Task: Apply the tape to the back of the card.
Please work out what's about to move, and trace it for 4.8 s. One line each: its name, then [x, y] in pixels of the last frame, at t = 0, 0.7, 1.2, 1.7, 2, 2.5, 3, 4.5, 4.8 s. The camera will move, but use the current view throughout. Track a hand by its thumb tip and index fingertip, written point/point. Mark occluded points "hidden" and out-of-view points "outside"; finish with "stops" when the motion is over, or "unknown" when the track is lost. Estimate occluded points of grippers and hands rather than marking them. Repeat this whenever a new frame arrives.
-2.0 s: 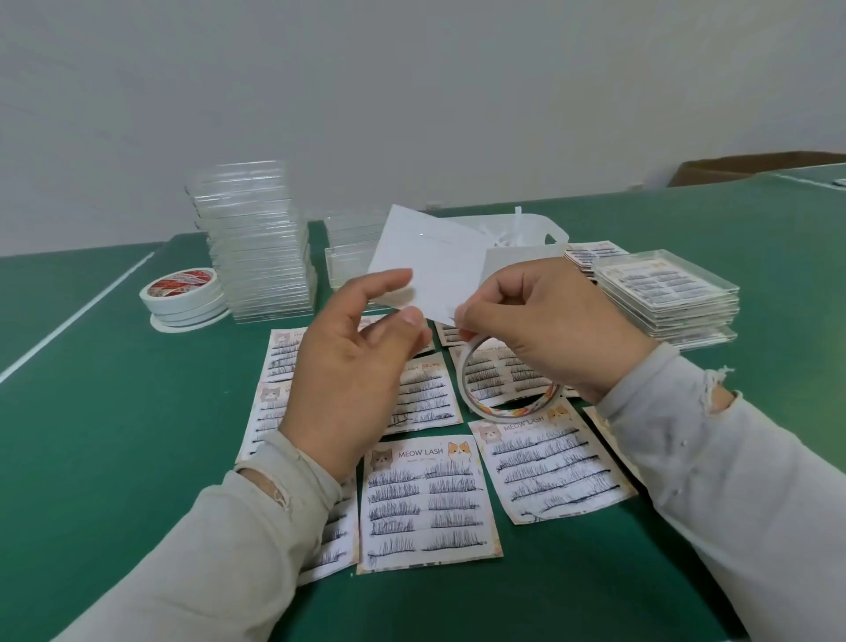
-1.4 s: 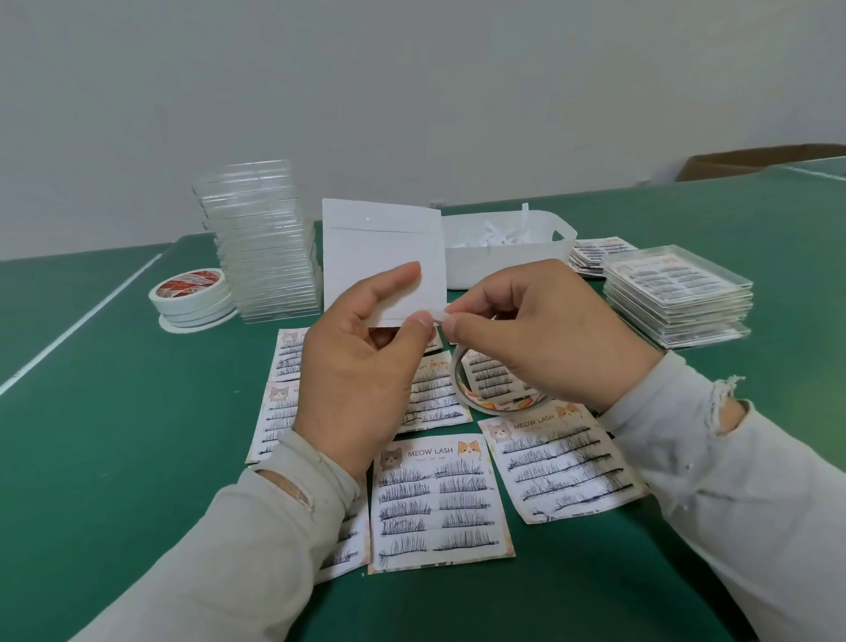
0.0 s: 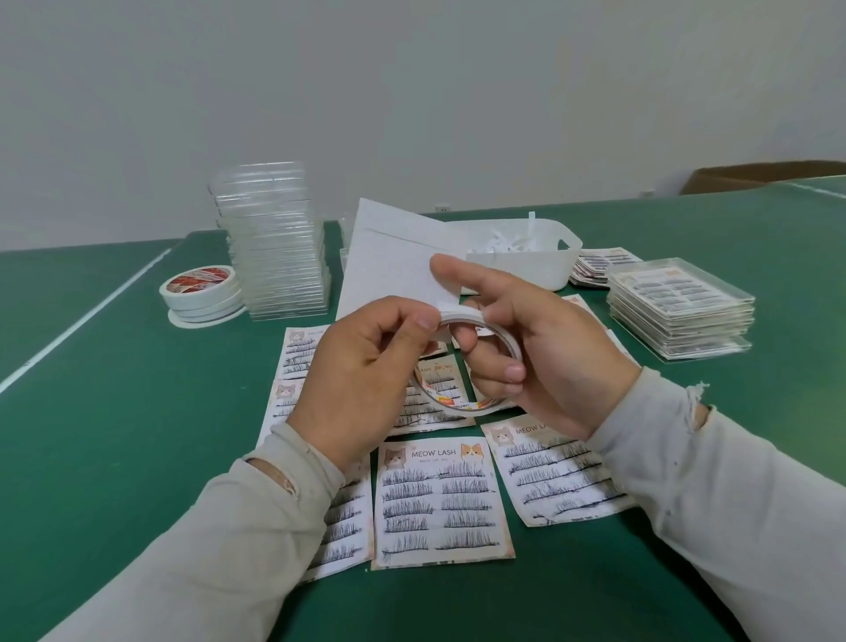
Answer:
white-backed eyelash card: [400, 262] [389, 271] [422, 275] [428, 290] [431, 299] [445, 317] [432, 335] [458, 326] [457, 327]
thin roll of double-sided tape: [467, 361] [512, 376] stops
left hand: [429, 309]/[446, 324] [397, 309]/[326, 233] [384, 300]/[401, 269] [383, 293]/[380, 279] [382, 298]/[392, 296] [400, 310]/[408, 316] [385, 307]/[403, 331] [359, 288]/[367, 281] [399, 306]/[403, 291]
right hand: [481, 318]/[425, 278] [481, 331]/[494, 339] [472, 288]/[469, 298] [463, 319]/[456, 319] [495, 281]/[489, 308] [414, 298]/[423, 291] [460, 298]/[458, 324] [437, 306]/[433, 290] [439, 307]/[434, 294]

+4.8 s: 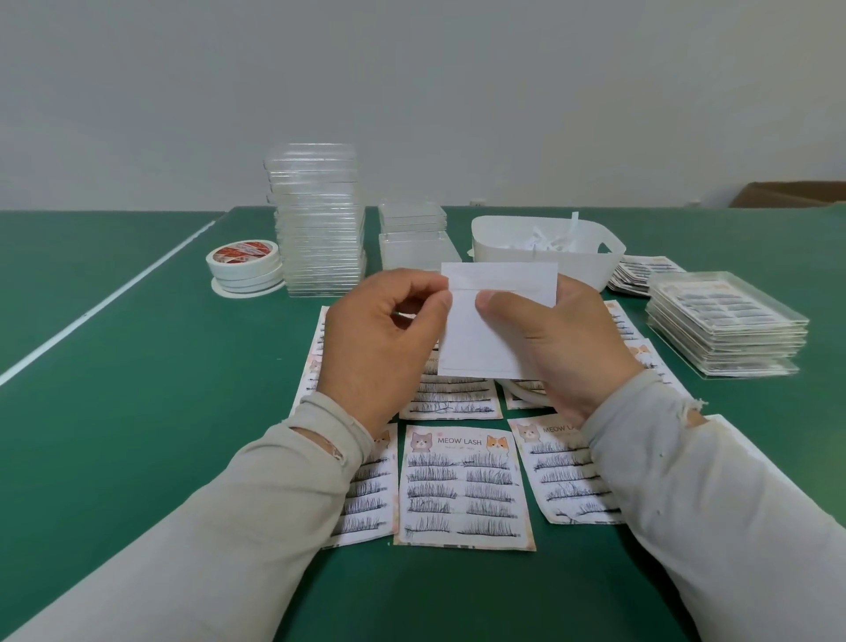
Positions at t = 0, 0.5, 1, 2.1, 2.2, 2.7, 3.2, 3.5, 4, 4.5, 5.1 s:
white-backed eyelash card: [497, 320] [493, 321] [493, 320] [480, 343] [481, 343] [476, 315] [437, 293] [436, 292] [443, 288] [449, 285] [499, 277]
white tape backing strip: hidden hidden hidden [468, 299] [479, 302] [518, 276] [592, 211] [579, 234] hidden hidden hidden
left hand: [441, 294]/[447, 279] [444, 296]/[438, 296] [441, 293]/[438, 285] [465, 300]/[471, 311] [473, 313]/[475, 319] [443, 320]/[452, 323] [409, 297]/[417, 291] [409, 296]/[418, 290] [400, 285]/[424, 292] [404, 279]/[427, 289] [451, 315]/[448, 287]
right hand: [481, 298]/[476, 286] [475, 299]/[478, 293] [474, 298]/[478, 287] [459, 307]/[465, 303] [468, 299]/[467, 306] [526, 255]/[527, 284] [596, 199]/[596, 202] [590, 228]/[584, 226] [514, 224]/[531, 260] [512, 285]/[514, 273] [483, 292]/[477, 290]

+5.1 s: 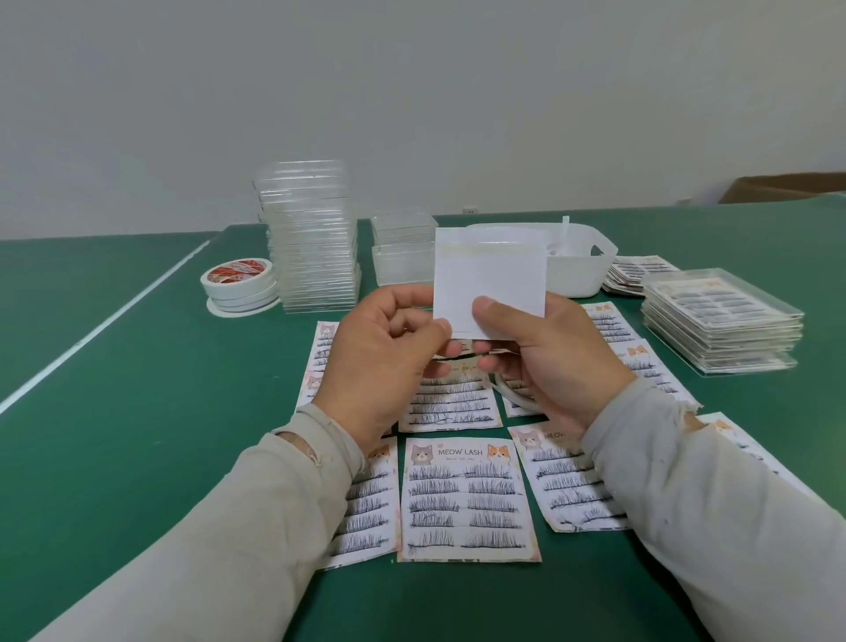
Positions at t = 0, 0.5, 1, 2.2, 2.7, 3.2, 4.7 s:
white-backed eyelash card: [490, 285] [498, 281] [499, 280] [508, 274] [498, 281] [506, 276] [457, 297]
left hand: [445, 325]/[440, 297] [432, 313]/[434, 285] [421, 311]/[430, 297] [445, 316]/[452, 302] [445, 322]/[444, 318] [440, 314]/[442, 312] [430, 307]/[436, 317]
right hand: [475, 300]/[469, 299] [484, 294]/[477, 295] [484, 290]/[478, 292] [481, 300]/[484, 280] [473, 308]/[476, 292] [477, 302]/[486, 280] [446, 318]/[459, 336]

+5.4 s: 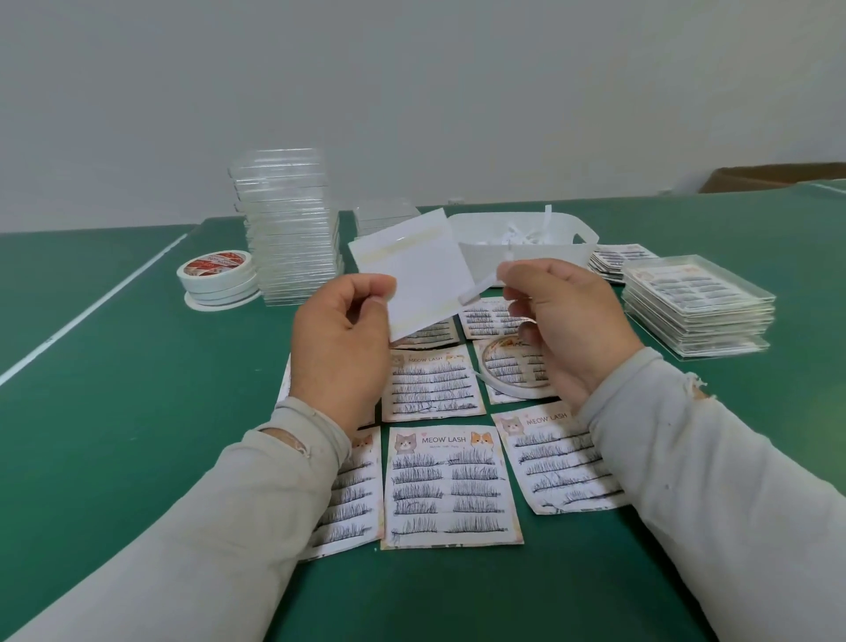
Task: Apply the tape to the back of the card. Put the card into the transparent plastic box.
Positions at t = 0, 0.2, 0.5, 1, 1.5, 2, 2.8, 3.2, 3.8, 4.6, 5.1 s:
white-backed eyelash card: [414, 273] [401, 274] [392, 274] [395, 279] [446, 242] [541, 233] [482, 248] [449, 263] [431, 241] [439, 243] [432, 251]
transparent hinged plastic box: [389, 248] [389, 248] [389, 248] [389, 248] [389, 248] [404, 252] [469, 297] [377, 304] [376, 303] [384, 302] [383, 308]
white tape backing strip: [481, 287] [506, 272] [563, 185] hidden hidden hidden hidden hidden hidden hidden hidden
left hand: [372, 298]/[392, 281] [363, 300]/[381, 281] [354, 300]/[371, 281] [353, 301]/[369, 284] [462, 283]/[482, 279] [367, 271]/[380, 253] [366, 268]/[372, 238] [317, 238]/[379, 249] [304, 244]/[372, 261] [309, 237]/[376, 247] [322, 244]/[379, 245]
right hand: [498, 270]/[497, 277] [517, 263]/[520, 268] [567, 178]/[573, 174] [583, 188]/[570, 182] [459, 258]/[416, 269] [556, 260]/[555, 270] [499, 277]/[459, 284] [479, 284]/[455, 286] [461, 277]/[443, 284] [467, 280]/[465, 289] [460, 285]/[454, 291]

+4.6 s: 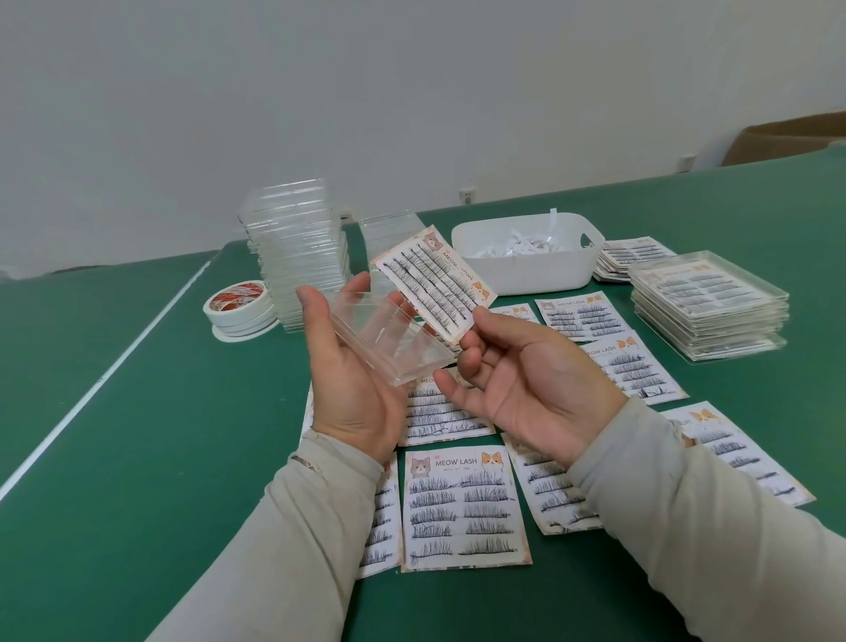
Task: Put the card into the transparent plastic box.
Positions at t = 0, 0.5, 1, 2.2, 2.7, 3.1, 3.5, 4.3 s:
white-backed eyelash card: [435, 285] [430, 291] [430, 293] [425, 288] [425, 289] [428, 290] [431, 285] [531, 187]
transparent hinged plastic box: [391, 336] [389, 343] [390, 344] [379, 340] [384, 337] [387, 337] [391, 335] [431, 384]
left hand: [315, 287]/[380, 282] [328, 291]/[382, 283] [328, 292]/[383, 285] [297, 297]/[363, 287] [307, 292]/[369, 284] [311, 291]/[370, 286] [314, 288]/[376, 282] [393, 292]/[451, 330]
right hand: [465, 316]/[462, 328] [459, 319]/[453, 329] [458, 321]/[454, 332] [456, 319]/[437, 325] [456, 321]/[444, 328] [458, 317]/[449, 327] [459, 314]/[447, 323] [554, 236]/[541, 236]

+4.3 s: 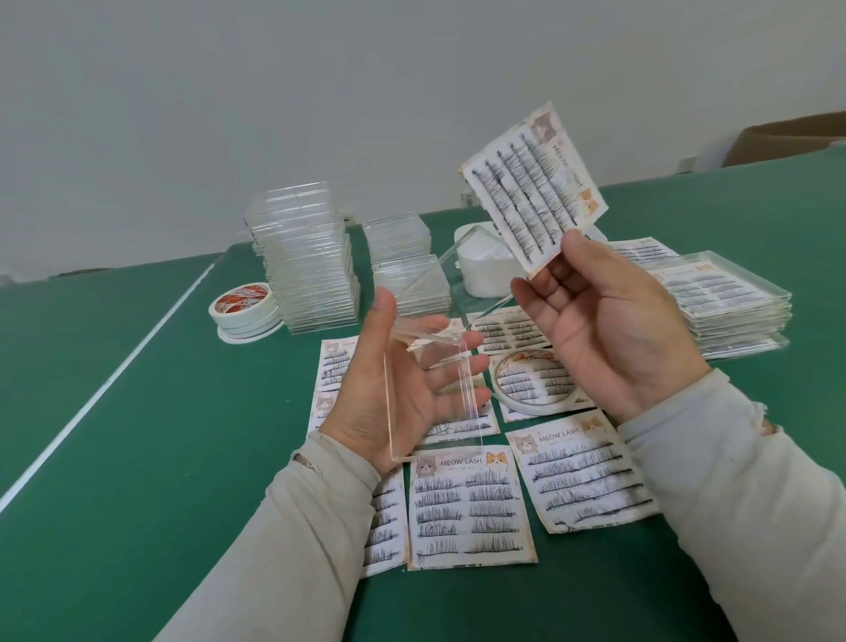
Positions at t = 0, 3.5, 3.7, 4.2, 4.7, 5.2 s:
white-backed eyelash card: [534, 189] [390, 369] [393, 365] [418, 355] [555, 273] [486, 345]
transparent hinged plastic box: [436, 384] [393, 367] [394, 364] [418, 351] [555, 273] [485, 344]
left hand: [398, 293]/[455, 330] [316, 289]/[411, 302] [307, 294]/[405, 299] [327, 300]/[403, 300] [441, 301]/[478, 317] [467, 324]/[484, 349]
right hand: [557, 237]/[544, 238] [464, 361]/[433, 372] [521, 310]/[495, 309] [413, 402]/[421, 350] [531, 322]/[559, 269] [475, 383]/[481, 371]

